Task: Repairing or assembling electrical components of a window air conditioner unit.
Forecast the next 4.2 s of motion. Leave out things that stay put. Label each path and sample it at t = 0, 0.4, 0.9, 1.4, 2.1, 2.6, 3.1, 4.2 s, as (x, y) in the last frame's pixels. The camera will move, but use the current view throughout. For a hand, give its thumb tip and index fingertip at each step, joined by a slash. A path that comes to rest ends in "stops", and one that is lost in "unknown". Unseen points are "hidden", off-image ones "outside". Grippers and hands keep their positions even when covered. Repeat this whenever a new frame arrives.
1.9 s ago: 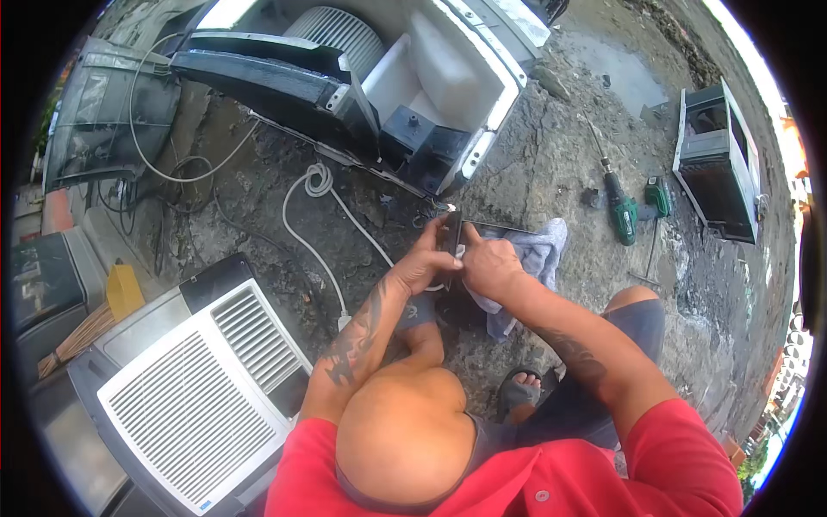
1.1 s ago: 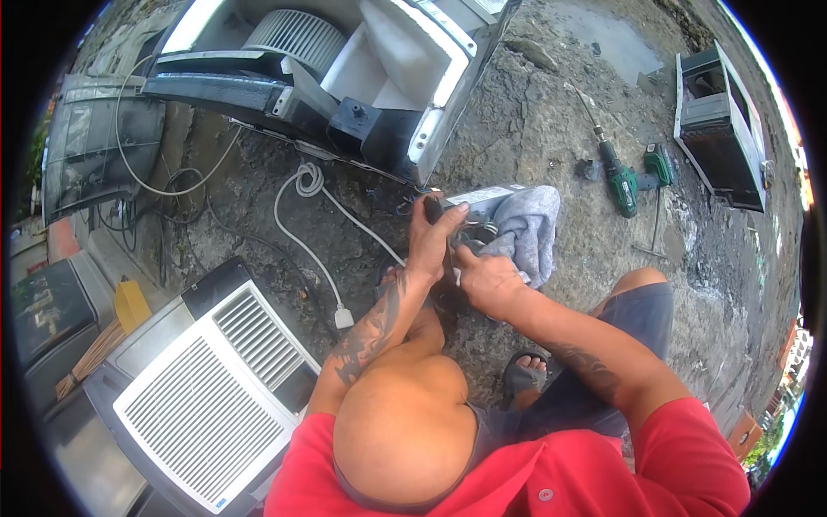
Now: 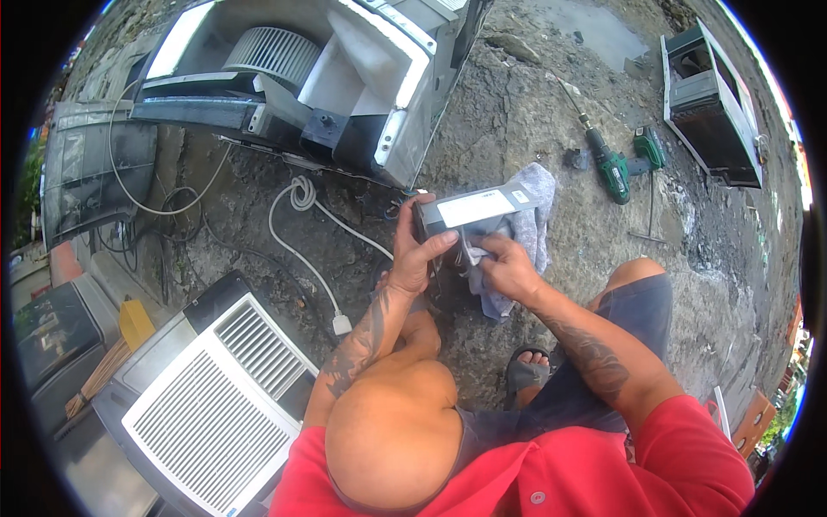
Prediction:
grey metal control box with power cord: (470, 217) (459, 235) (471, 222) (434, 240) (336, 270) (341, 268) (348, 257) (405, 264)
grey-blue cloth rag: (519, 235) (518, 224) (516, 239) (532, 262) (526, 254) stops
blue and black wire harness: (398, 206) (398, 206) (398, 206) (398, 206) (398, 206) (398, 206) (398, 206) (448, 229)
small black plastic component: (572, 159) (572, 159) (572, 159) (572, 159) (553, 160) (542, 160) (541, 154) (566, 160)
left hand: (452, 235)/(431, 197) (442, 209)/(439, 202) (469, 224)/(441, 207) (418, 252)/(399, 229) (289, 283)/(314, 264) (296, 273)/(324, 258) (306, 263)/(334, 245) (370, 247)/(385, 258)
right hand: (481, 255)/(472, 236) (490, 234)/(483, 223) (495, 242)/(511, 206) (546, 297)/(547, 292) (549, 162)/(540, 141) (545, 163)/(538, 158) (530, 160)/(534, 157) (465, 249)/(478, 237)

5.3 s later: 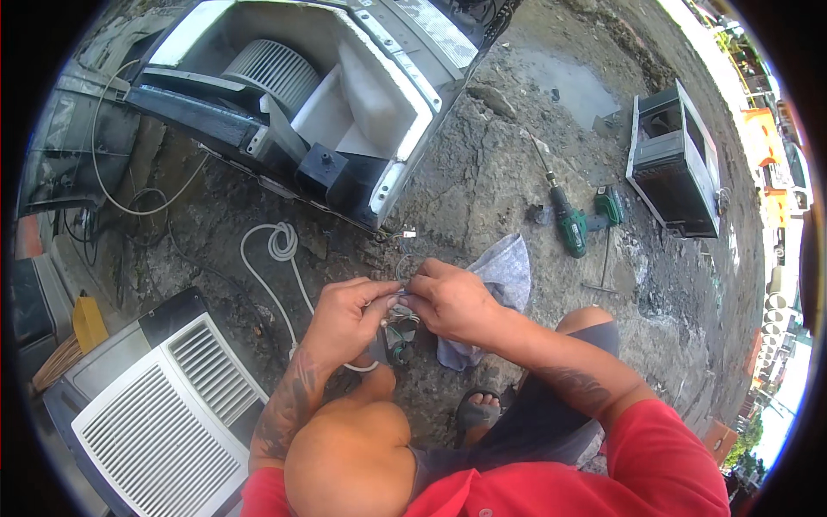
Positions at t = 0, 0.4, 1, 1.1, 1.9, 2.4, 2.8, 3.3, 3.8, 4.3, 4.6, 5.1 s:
grey-blue cloth rag: (494, 287) (494, 287) (494, 287) (494, 287) (494, 287) (494, 287) (494, 287) (494, 287) (496, 337) (473, 326) (473, 315) (482, 307)
black ring-shaped sleeve: hidden hidden hidden hidden hidden (528, 244) (465, 265) (487, 281) (481, 297) hidden hidden hidden
blue and black wire harness: (402, 269) (314, 278) (324, 279) (308, 281) (307, 271) (329, 287) (412, 263) (386, 261) stops
small black plastic component: (534, 213) (536, 214) (552, 252) (553, 260) stops
left hand: (391, 300)/(395, 286) (269, 325)/(274, 325) (292, 313)/(290, 331) (282, 318)/(281, 335) (291, 309)/(290, 321) (303, 338)/(308, 349) (442, 274)/(435, 286) (476, 304)/(464, 271) (483, 315)/(486, 281) (468, 278)/(479, 273) (471, 250)/(468, 234) (492, 274)/(503, 269)
right hand: (411, 306)/(417, 289) (539, 228)/(542, 199) (536, 259)/(566, 244) (494, 282)/(523, 263) (536, 316)/(537, 310) (533, 240)/(525, 230) (477, 257)/(463, 248) (498, 274)/(500, 271) (520, 282)/(513, 288) (479, 283)/(472, 268) (489, 260)/(484, 262) (522, 231)/(515, 260)

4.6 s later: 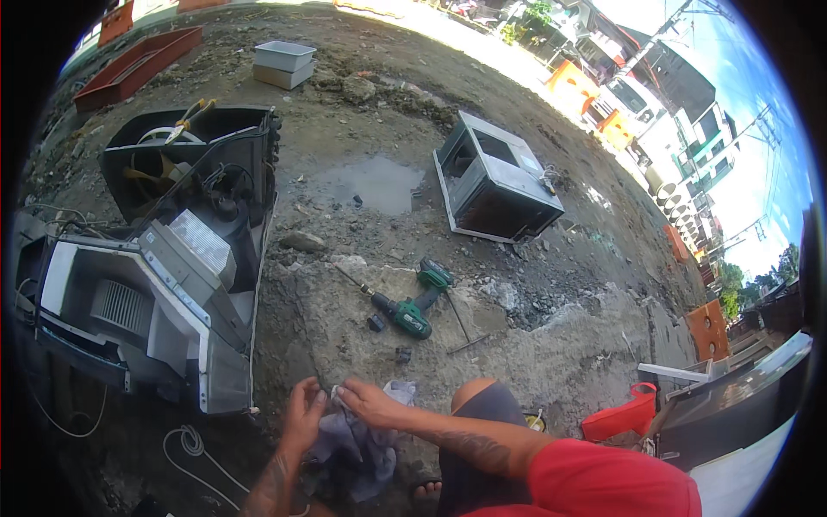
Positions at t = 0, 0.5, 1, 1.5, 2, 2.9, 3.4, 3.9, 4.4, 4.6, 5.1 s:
grey-blue cloth rag: (358, 437) (356, 430) (351, 423) (345, 423) (358, 419) (368, 423) (372, 416) (360, 458) stops
black ring-shaped sleeve: hidden hidden hidden hidden hidden hidden (394, 359) (326, 424) (309, 418) (294, 423) (301, 414)
blue and black wire harness: (265, 429) (265, 429) (265, 429) (265, 429) (265, 429) (265, 429) (265, 429) (262, 425) (264, 428) (264, 430) (286, 416)
left hand: (319, 392)/(314, 379) (346, 402)/(355, 392) (337, 394)/(349, 385) (320, 385)/(344, 385) (345, 385)/(357, 382) (348, 387)/(360, 410) (367, 384)/(381, 400) (289, 460)/(284, 447) (293, 470)/(297, 461) (267, 446)/(267, 431) (288, 426)/(282, 420)
right hand: (338, 392)/(340, 394) (343, 359)/(353, 383) (345, 377)/(334, 375) (337, 397)/(333, 377) (359, 365)/(344, 372) (366, 355)/(364, 379) (385, 367)/(391, 354) (331, 438)/(324, 417) (318, 429)/(305, 408) (305, 438)/(288, 415) (302, 426)/(291, 405)

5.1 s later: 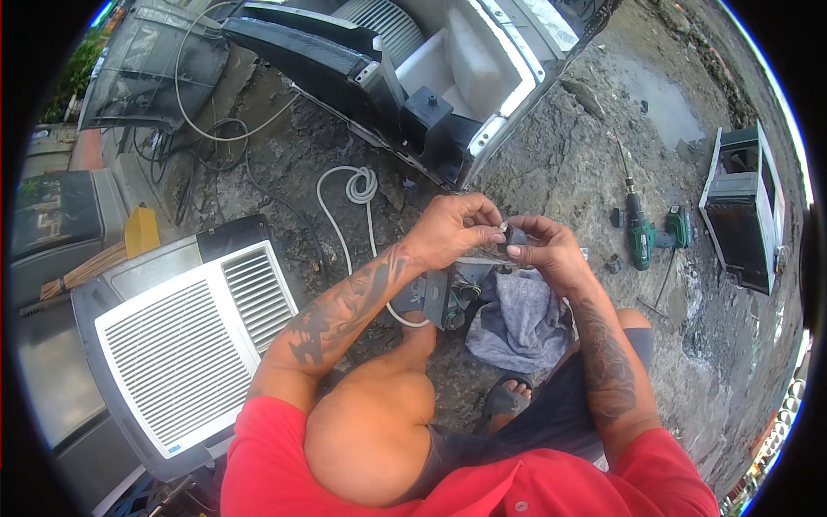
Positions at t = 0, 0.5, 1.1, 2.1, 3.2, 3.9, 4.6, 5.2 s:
black ring-shaped sleeve: (516, 237) (505, 240) (498, 243) hidden (473, 220) (443, 203) (465, 206) (473, 214)
blue and black wire harness: (498, 226) (491, 235) (513, 245) (487, 274) (484, 280) (503, 256) (479, 279) (512, 232)
left hand: (499, 237)/(496, 227) (491, 240)/(501, 229) (494, 241)/(498, 229) (470, 252)/(483, 232) (448, 200)/(450, 199) (433, 190)/(439, 199) (463, 209)/(457, 190) (470, 211)/(475, 200)
right hand: (511, 248)/(510, 220) (512, 239)/(508, 225) (504, 253)/(511, 236) (509, 304)/(512, 297) (506, 389)/(500, 384) (547, 351)/(544, 345) (499, 389)/(490, 382) (556, 251)/(560, 238)

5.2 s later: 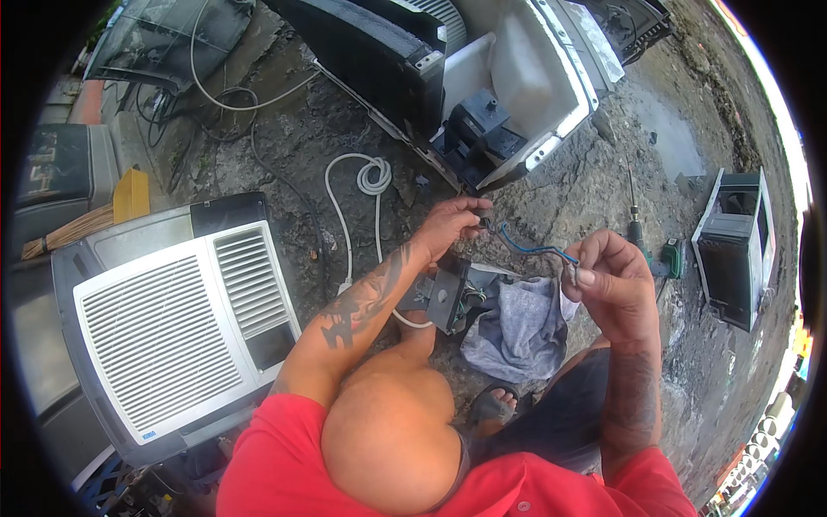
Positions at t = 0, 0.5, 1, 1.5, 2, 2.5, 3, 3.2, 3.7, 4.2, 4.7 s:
black ring-shaped sleeve: (483, 222) (479, 219) (474, 215) (469, 211) (453, 216) (464, 223) (463, 224) (463, 224) (477, 229) stops
blue and black wire harness: (523, 246) (528, 208) (521, 222) (486, 204) (480, 199) (481, 206) (476, 212) (476, 214) (487, 209) (487, 209) (476, 213)
left hand: (482, 219)/(487, 209) (483, 221)/(483, 211) (485, 213)/(481, 219) (470, 202)/(474, 217) (448, 198)/(459, 202) (455, 207)/(465, 209) (456, 207)/(465, 209) (458, 206)/(467, 209) (472, 216)/(481, 216) (483, 209)/(488, 213) (481, 224)/(470, 215)
right hand: (581, 274)/(584, 261) (585, 224)/(577, 207) (558, 259)/(552, 233) (508, 214)/(510, 199) (516, 204)/(511, 210) (489, 208)/(483, 215) (488, 206)/(481, 208) (481, 217)/(478, 212) (488, 215)/(486, 208) (497, 216)/(493, 216) (494, 216)/(485, 216)

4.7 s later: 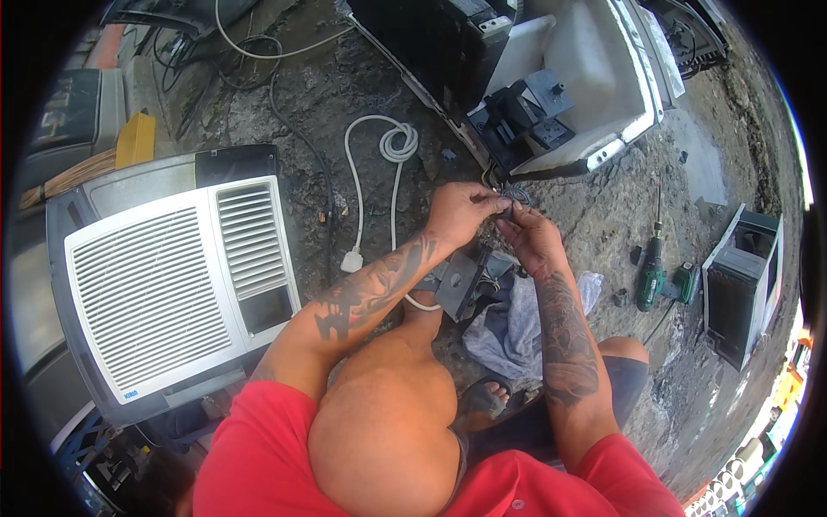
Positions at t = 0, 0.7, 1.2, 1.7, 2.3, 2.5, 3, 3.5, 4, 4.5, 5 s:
black ring-shaped sleeve: (505, 211) (493, 221) (488, 208) (476, 211) (506, 218) (509, 228) (525, 229) (523, 211) stops
blue and black wire harness: (501, 198) (499, 199) (464, 224) (461, 230) (504, 254) (512, 245) (517, 221) (532, 216) (519, 193) (512, 192) (518, 188)
left hand: (506, 210)/(495, 198) (491, 219)/(485, 213) (431, 256)/(428, 251) (427, 279)/(422, 273) (488, 298)/(485, 289) (516, 311)/(519, 301) (508, 190)/(507, 203) (516, 195)/(524, 202) (515, 194)/(522, 197) (516, 202)/(521, 198) (518, 209)/(521, 199)
right hand: (519, 204)/(509, 202) (505, 205)/(502, 199) (502, 208)/(494, 184) (479, 215)/(479, 186) (514, 210)/(522, 202) (523, 253)/(517, 245) (534, 249)/(533, 248) (528, 227)/(534, 224) (536, 210)/(542, 192) (524, 215)/(523, 196) (526, 212)/(524, 199)

